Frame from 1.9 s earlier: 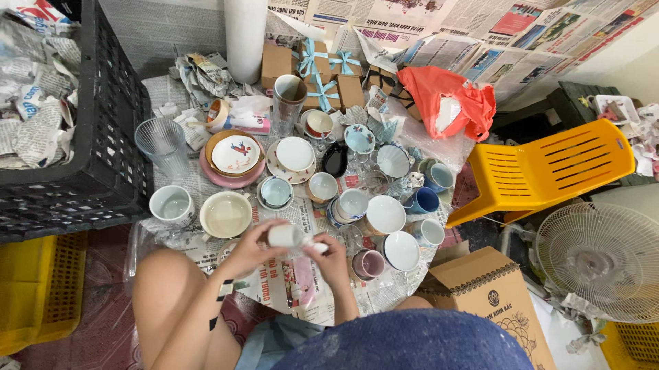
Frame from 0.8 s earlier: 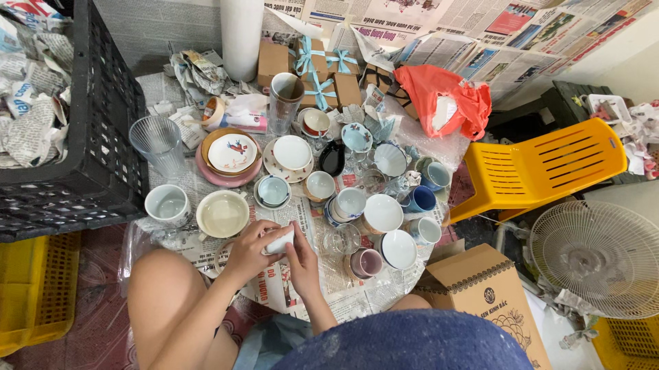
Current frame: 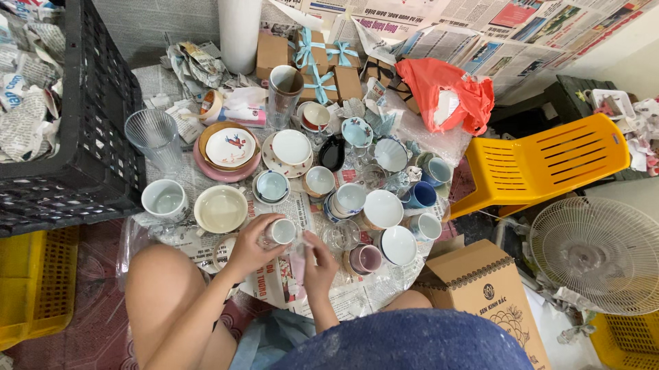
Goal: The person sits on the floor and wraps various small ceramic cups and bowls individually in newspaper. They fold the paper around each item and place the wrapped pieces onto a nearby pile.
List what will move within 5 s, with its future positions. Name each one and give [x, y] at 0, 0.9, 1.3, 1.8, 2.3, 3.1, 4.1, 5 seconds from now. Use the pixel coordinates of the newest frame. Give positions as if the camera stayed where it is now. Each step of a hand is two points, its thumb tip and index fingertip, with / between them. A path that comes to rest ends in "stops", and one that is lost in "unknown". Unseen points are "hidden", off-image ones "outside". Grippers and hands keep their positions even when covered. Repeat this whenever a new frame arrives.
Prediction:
small white cup: [280, 232] [286, 234] [287, 232] [271, 227] [308, 210] stops
white wiping tissue: [305, 245] [296, 247] [297, 242] [292, 262] [293, 268] [292, 264] [293, 228] [303, 240]
pale blue cup with dark blue stripes: [272, 185] [272, 185] [272, 185] [272, 185] [272, 185] [283, 186] [276, 237] [287, 239]
left hand: [286, 246]/[282, 217] [287, 249]/[287, 220] [288, 247]/[286, 220] [275, 238]/[271, 211] [304, 223]/[306, 197] [292, 201]/[282, 169] [260, 228]/[277, 222] [289, 251]/[287, 222]
right hand: [306, 244]/[307, 234] [309, 230]/[296, 224] [307, 235]/[295, 230] [300, 255]/[301, 251] [298, 257]/[298, 249] [298, 258]/[299, 250] [276, 253]/[299, 225] [298, 252]/[307, 232]

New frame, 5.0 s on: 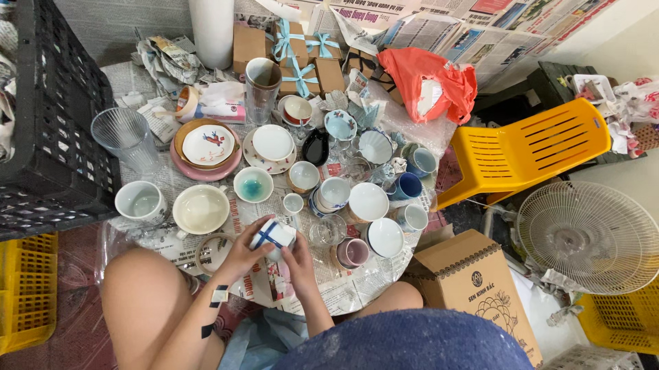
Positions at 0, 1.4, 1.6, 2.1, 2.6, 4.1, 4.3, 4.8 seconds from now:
white wiping tissue: [287, 235] hidden [272, 255] [286, 275] [285, 272] [271, 247] [279, 244] [275, 250]
cream cup with turquoise center: [253, 186] [253, 186] [253, 186] [253, 186] [262, 185] [255, 257] stops
left hand: [273, 247]/[271, 218] [265, 255]/[283, 220] [269, 258]/[280, 220] [268, 222]/[252, 195] [262, 202]/[252, 157] [265, 266]/[247, 234] [271, 267]/[248, 233] [282, 268]/[249, 229]
right hand: [283, 248]/[291, 228] [271, 261]/[271, 258] [282, 261]/[280, 255] [293, 273]/[291, 268] [293, 273]/[291, 269] [272, 264]/[275, 243] [276, 256]/[270, 252] [277, 266]/[274, 249]

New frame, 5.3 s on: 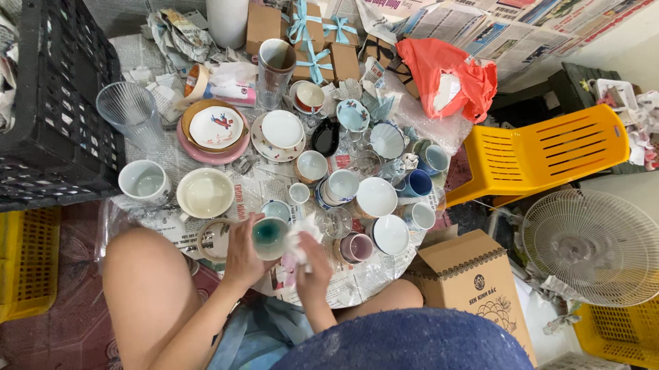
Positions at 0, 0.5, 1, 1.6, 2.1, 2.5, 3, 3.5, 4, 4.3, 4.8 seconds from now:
small white cup: [300, 193] [300, 193] [300, 193] [300, 193] [293, 186] [282, 176] stops
white wiping tissue: [301, 237] [268, 246] [287, 266] [270, 245] [280, 224] [281, 222] [261, 225] [219, 195] [179, 165] stops
pale blue cup with dark blue stripes: [276, 211] [276, 211] [278, 216] [259, 182] stops
cream cup with turquoise center: [270, 237] [274, 238] [236, 220] [249, 227] [260, 227] [257, 220] [252, 216] stops
left hand: [284, 254]/[254, 214] [262, 250]/[261, 224] [262, 233]/[215, 202] [265, 239]/[237, 200] [270, 244]/[257, 214] [266, 237]/[259, 216] [257, 239]/[272, 219] [187, 159]/[181, 136] [258, 244]/[259, 216] [307, 277]/[315, 254] [428, 367]/[435, 367]
right hand: [303, 261]/[301, 242] [257, 265]/[253, 251] [289, 228]/[291, 225] [285, 213]/[283, 205] [288, 196]/[299, 194] [297, 205]/[298, 199] [272, 234]/[276, 221] [278, 246]/[275, 244] [277, 246]/[275, 243] [327, 269]/[321, 264] outside/[450, 369]

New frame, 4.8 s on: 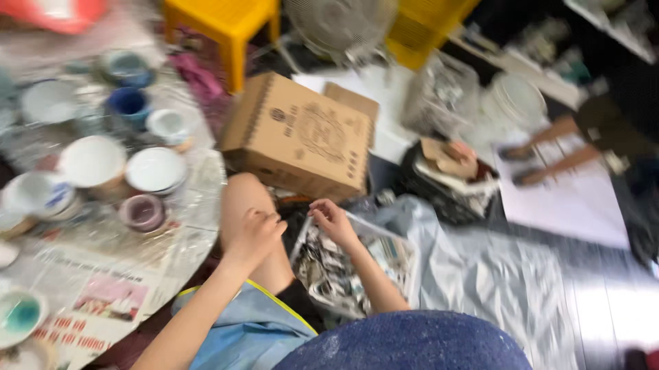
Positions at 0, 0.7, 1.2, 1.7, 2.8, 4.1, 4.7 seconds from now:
crumpled newspaper sheet with green print: hidden [322, 243] [302, 212] [125, 314] [73, 357] [83, 350] [70, 338]
left hand: [275, 232]/[281, 225] [308, 251]/[309, 248] [286, 216]/[278, 214] [38, 344]/[41, 337] outside [41, 325]/[28, 328] outside
right hand: [317, 209]/[315, 205] [325, 231]/[329, 229] [313, 200]/[314, 194] [138, 276]/[135, 273] [111, 326]/[99, 300] [135, 304]/[114, 297] [122, 304]/[82, 297]

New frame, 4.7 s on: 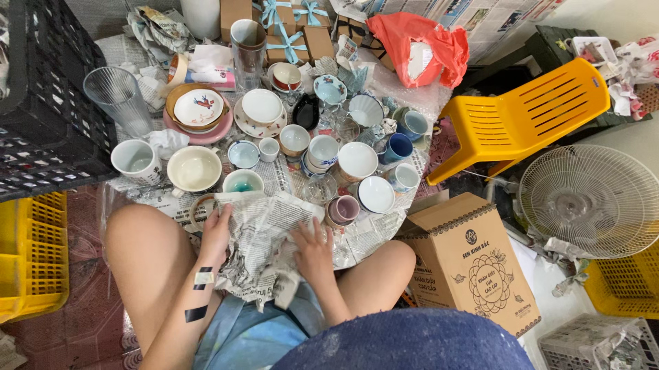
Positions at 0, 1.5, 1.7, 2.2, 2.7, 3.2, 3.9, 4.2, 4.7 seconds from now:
cream cup with turquoise center: [243, 184] [246, 185] [248, 186] [233, 189] [273, 234] [267, 235] hidden hidden hidden
crumpled newspaper sheet with green print: [263, 244] [269, 247] [269, 247] [267, 243] [268, 259] [273, 263] [273, 237] [279, 238] [269, 236]
left hand: [227, 205]/[236, 204] [255, 210]/[238, 179] [261, 202]/[234, 165] [249, 208]/[214, 167] [275, 256]/[271, 211] [271, 312]/[264, 269] [251, 239]/[247, 235] [253, 231]/[248, 227] [245, 228]/[239, 226]
right hand: [297, 253]/[292, 230] [274, 256]/[285, 229] [276, 255]/[284, 229] [275, 253]/[283, 229] [280, 256]/[291, 232] [286, 300]/[281, 273] [312, 253]/[315, 235] [322, 249]/[325, 226] [293, 250]/[298, 235]

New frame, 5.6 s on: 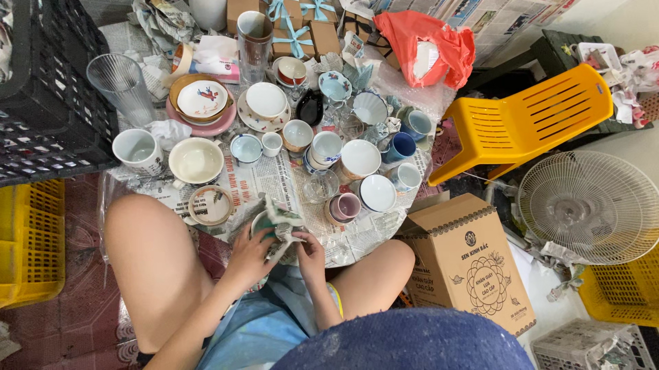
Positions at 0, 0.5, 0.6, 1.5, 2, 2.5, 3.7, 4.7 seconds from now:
cream cup with turquoise center: hidden [273, 226] [274, 227] [276, 227] [261, 213] [274, 217] hidden hidden
crumpled newspaper sheet with green print: [276, 228] [271, 245] [274, 244] [281, 258] [281, 241] [273, 250] [253, 227] [253, 227]
folded newspaper piece: hidden hidden hidden hidden hidden hidden outside [370, 270]
left hand: [278, 257]/[276, 239] [263, 245]/[264, 231] [266, 242]/[262, 230] [278, 248]/[265, 229] [266, 234]/[251, 213] [270, 240]/[264, 216] [398, 334]/[400, 330] [367, 267]/[372, 252]
right hand: [296, 244]/[293, 235] [301, 234]/[301, 233] [317, 231]/[312, 228] [314, 246]/[317, 237] [312, 244]/[308, 238] [315, 239]/[316, 230] [448, 354]/[454, 366] [377, 273]/[375, 267]

